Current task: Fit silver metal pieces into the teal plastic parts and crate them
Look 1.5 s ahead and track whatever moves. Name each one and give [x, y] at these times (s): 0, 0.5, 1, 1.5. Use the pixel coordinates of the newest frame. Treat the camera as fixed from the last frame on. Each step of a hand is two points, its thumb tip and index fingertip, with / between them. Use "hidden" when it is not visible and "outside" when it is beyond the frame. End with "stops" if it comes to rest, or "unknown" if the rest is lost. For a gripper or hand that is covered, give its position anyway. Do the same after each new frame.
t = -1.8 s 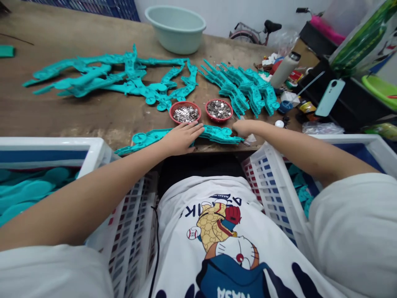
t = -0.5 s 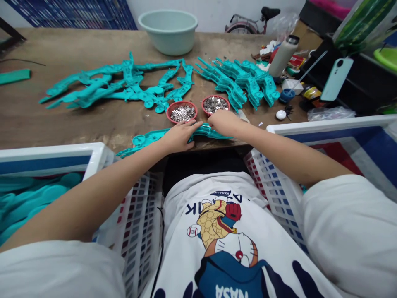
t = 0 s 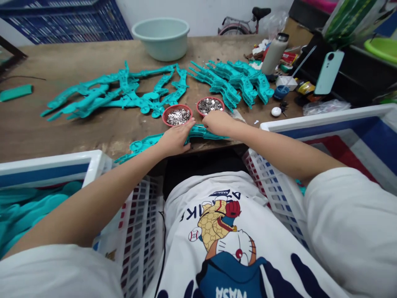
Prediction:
right hand: [209, 125]/[208, 128] [201, 109]/[198, 108] [199, 115]/[195, 113] [200, 115]/[196, 114]

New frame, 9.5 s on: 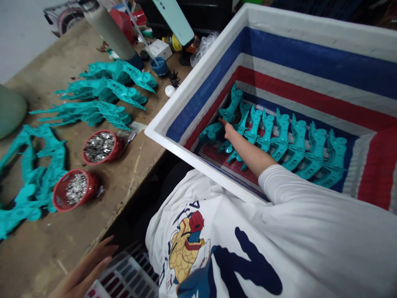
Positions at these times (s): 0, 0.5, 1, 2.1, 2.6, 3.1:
stack of teal plastic parts: [90, 112] [90, 112] [90, 112] [107, 116] [105, 117] [109, 118]

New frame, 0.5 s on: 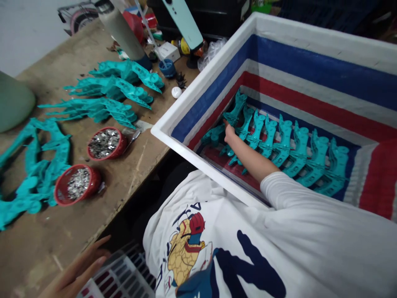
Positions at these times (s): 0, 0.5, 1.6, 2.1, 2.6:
stack of teal plastic parts: [96, 108] [96, 108] [113, 114] [111, 114] [115, 115]
left hand: [100, 252]/[111, 239] [132, 234]/[132, 231] [136, 246]/[153, 232] [137, 247]/[155, 231] [145, 242]/[159, 226]

